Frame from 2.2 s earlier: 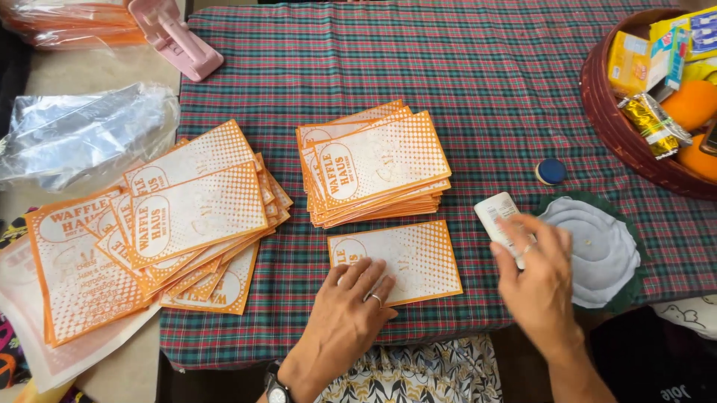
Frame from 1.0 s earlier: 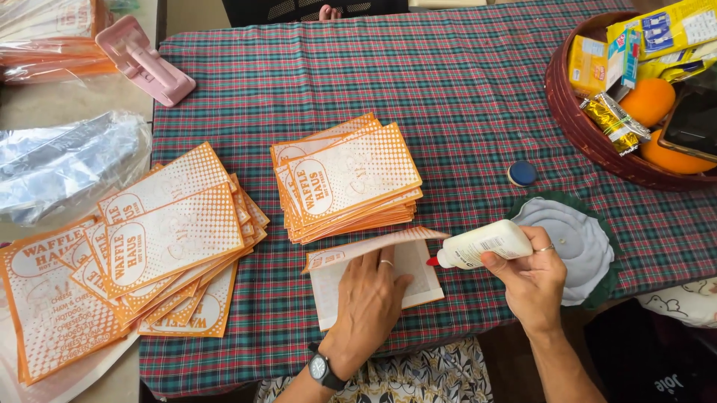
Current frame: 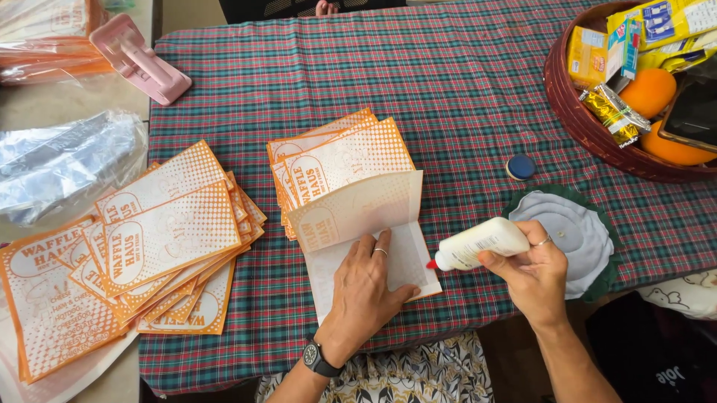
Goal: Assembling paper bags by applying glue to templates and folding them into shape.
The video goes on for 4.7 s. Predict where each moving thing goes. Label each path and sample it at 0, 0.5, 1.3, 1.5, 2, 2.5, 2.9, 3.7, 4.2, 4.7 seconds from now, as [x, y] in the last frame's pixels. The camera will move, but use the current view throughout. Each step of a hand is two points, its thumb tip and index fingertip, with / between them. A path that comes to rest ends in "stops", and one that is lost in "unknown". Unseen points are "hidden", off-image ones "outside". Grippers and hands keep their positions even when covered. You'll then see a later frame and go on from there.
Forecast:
white glue bottle with red tip: [482, 244] [472, 274] [421, 270] [483, 241] [464, 232] stops
orange and white paper bag: [367, 253] [365, 247] [368, 254] [366, 274] [366, 273] [363, 275] [366, 273] [366, 275] [366, 277] [359, 277]
left hand: [415, 290]/[385, 230] [400, 275]/[390, 234] [380, 263]/[388, 252] [380, 282]/[385, 265] [339, 327]/[350, 317] [325, 327]/[343, 314] [331, 321]/[346, 301] [330, 322]/[344, 305] [327, 323]/[341, 307] [437, 303]/[406, 254]
right hand: [482, 254]/[497, 235] [476, 285]/[492, 263] [448, 276]/[459, 246] [499, 223]/[510, 205] [439, 291]/[433, 282] [425, 312]/[419, 300] [428, 309]/[414, 292] [426, 305]/[407, 250] [421, 297]/[405, 235] [420, 304]/[402, 237]

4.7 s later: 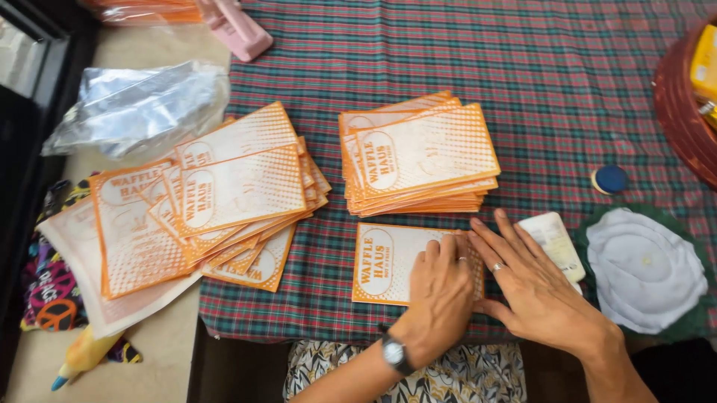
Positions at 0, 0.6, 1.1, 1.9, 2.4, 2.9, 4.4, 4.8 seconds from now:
white glue bottle with red tip: [553, 246] [553, 246] [553, 246] [568, 248] [587, 249] [560, 240] [564, 286] [463, 296]
orange and white paper bag: [410, 264] [419, 267] [380, 302] [225, 152] stops
orange and white paper bag: [427, 150] [427, 150] [444, 190] [434, 260] [438, 257] [425, 254] [420, 249] [426, 240]
left hand: [486, 306]/[461, 250] [364, 252]/[352, 225] [365, 308]/[380, 270] [442, 303]/[443, 273] [421, 241]/[421, 242] [467, 269]/[460, 231] [457, 293]/[455, 228] [447, 255]/[460, 241]
right hand: [471, 304]/[468, 233] [477, 260]/[484, 221] [500, 227]/[465, 212] [547, 254]/[555, 234] [577, 266]/[601, 244] [542, 250]/[567, 241] [549, 302]/[571, 284] [455, 310]/[468, 289]

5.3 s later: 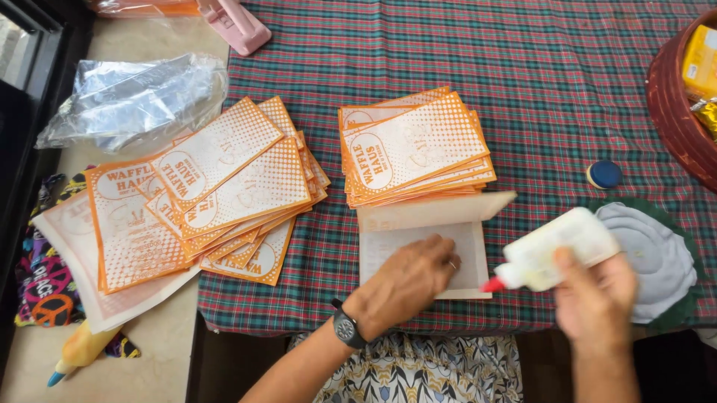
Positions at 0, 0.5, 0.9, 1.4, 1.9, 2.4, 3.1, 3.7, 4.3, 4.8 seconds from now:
white glue bottle with red tip: [556, 252] [549, 248] [562, 234] [562, 234] [562, 234] [562, 234] [562, 234] [562, 234] [562, 234] [564, 243]
orange and white paper bag: [423, 244] [434, 256] [437, 250] [430, 251] [428, 251] [431, 253] [433, 257] [431, 295] [272, 173] [273, 169]
orange and white paper bag: [417, 142] [417, 142] [417, 142] [417, 142] [417, 142] [417, 142] [417, 142] [427, 150] [436, 247] [442, 246]
left hand: [438, 266]/[447, 269] [484, 324]/[505, 323] [412, 301]/[427, 291] [385, 297]/[405, 284] [389, 297]/[403, 286] [426, 279]/[414, 283] [378, 238]/[373, 214] [425, 309]/[448, 282] [344, 210]/[311, 170] [446, 282]/[441, 267]
right hand: [563, 253]/[570, 222] [558, 236]/[566, 214] [507, 297]/[506, 286] [486, 296]/[483, 285] [482, 294]/[480, 282] [487, 290]/[482, 225] [488, 288]/[483, 226] [472, 182]/[450, 157] [502, 266]/[497, 239] [554, 245]/[559, 224]

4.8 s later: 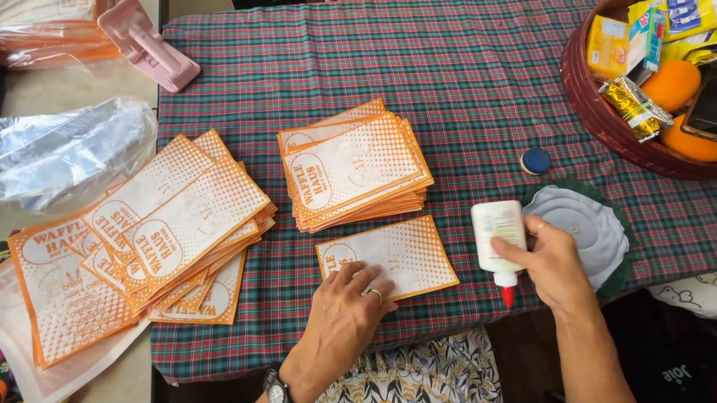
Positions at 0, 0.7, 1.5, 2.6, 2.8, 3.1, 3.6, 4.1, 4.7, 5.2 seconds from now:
white glue bottle with red tip: [500, 242] [495, 230] [486, 244] [486, 238] [501, 275] [506, 280] [428, 299] [415, 291] [478, 239] [477, 234]
orange and white paper bag: [388, 263] [384, 270] [376, 264] [379, 267] [378, 268] [376, 262] [381, 254] [370, 242] [372, 263] [368, 262]
left hand: [397, 299]/[390, 284] [383, 246]/[363, 286] [416, 297]/[401, 243] [420, 321]/[402, 243] [421, 313]/[404, 244] [413, 294]/[401, 240] [394, 268]/[409, 263] [391, 265]/[399, 264] [364, 333]/[373, 321] [333, 313]/[346, 294]
right hand: [495, 244]/[498, 221] [494, 241]/[514, 218] [483, 256]/[500, 235] [482, 252]/[502, 230] [501, 288]/[515, 265] [504, 296]/[523, 271] [429, 312]/[447, 287] [431, 308]/[450, 268] [492, 227]/[499, 209] [427, 297]/[421, 288]

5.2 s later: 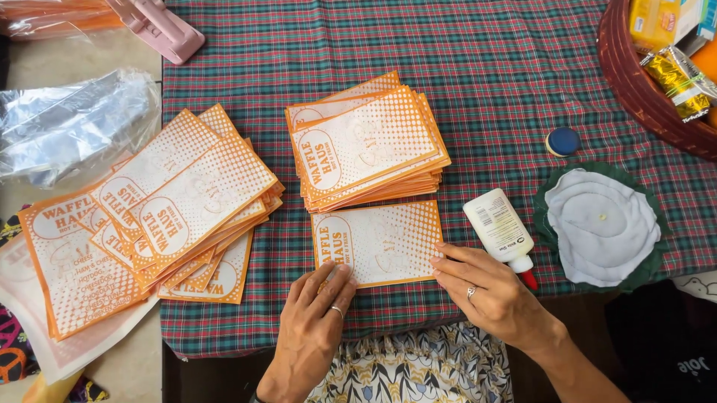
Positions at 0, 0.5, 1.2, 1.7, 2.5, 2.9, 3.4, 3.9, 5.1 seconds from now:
white glue bottle with red tip: [500, 229] [500, 229] [500, 229] [500, 229] [502, 226] [533, 222] [555, 213] [503, 223] [508, 245]
orange and white paper bag: [379, 245] [382, 246] [383, 247] [384, 311] [202, 178] stops
orange and white paper bag: [365, 142] [365, 142] [365, 142] [357, 149] [384, 255] [388, 253] [387, 250] [388, 250] [384, 241]
left hand: [342, 296]/[356, 278] [351, 294]/[359, 281] [304, 241]/[298, 217] [387, 317]/[409, 286] [398, 306]/[392, 270] [392, 295]/[392, 264] [403, 276]/[393, 272] [387, 272]/[397, 260] [431, 292]/[400, 218]
right hand: [440, 283]/[434, 274] [438, 272]/[429, 209] [443, 273]/[430, 208] [413, 193]/[383, 155] [502, 232]/[531, 186] [534, 224]/[533, 194] [563, 224]/[581, 191] [500, 236]/[517, 214] [504, 258]/[520, 237]

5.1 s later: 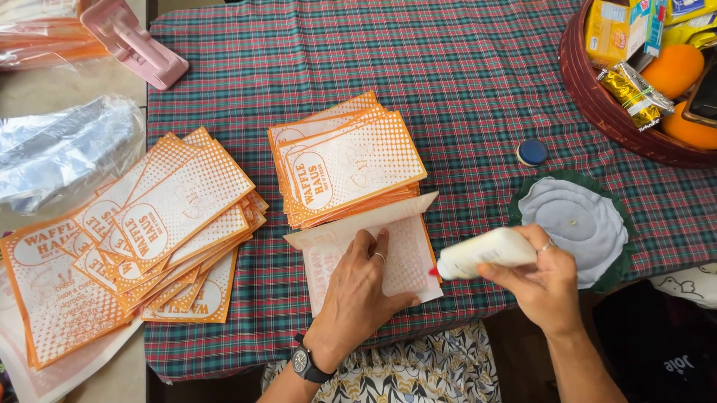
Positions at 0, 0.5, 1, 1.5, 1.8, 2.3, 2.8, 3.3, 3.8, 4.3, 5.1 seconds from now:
white glue bottle with red tip: [485, 254] [497, 274] [501, 270] [409, 291] [366, 302] [493, 224] [482, 225] stops
orange and white paper bag: [367, 255] [370, 261] [369, 254] [365, 233] [366, 228] [379, 262] [374, 261] [373, 261] [372, 262] [375, 267] [377, 305]
left hand: [415, 304]/[382, 232] [419, 314]/[382, 236] [411, 288]/[382, 228] [377, 255]/[391, 240] [373, 248]/[385, 258] [419, 312]/[411, 301] [343, 318]/[356, 298] [336, 320]/[352, 297] [353, 321]/[351, 299] [408, 254]/[405, 240] [378, 339]/[394, 291]
right hand: [482, 268]/[497, 247] [495, 291]/[506, 267] [499, 285]/[519, 262] [409, 303]/[421, 279] [367, 316]/[379, 289] [488, 210]/[492, 189] [436, 296]/[432, 286] [429, 296]/[424, 288] [428, 288]/[423, 269] [438, 288]/[419, 227] [425, 307]/[414, 223]

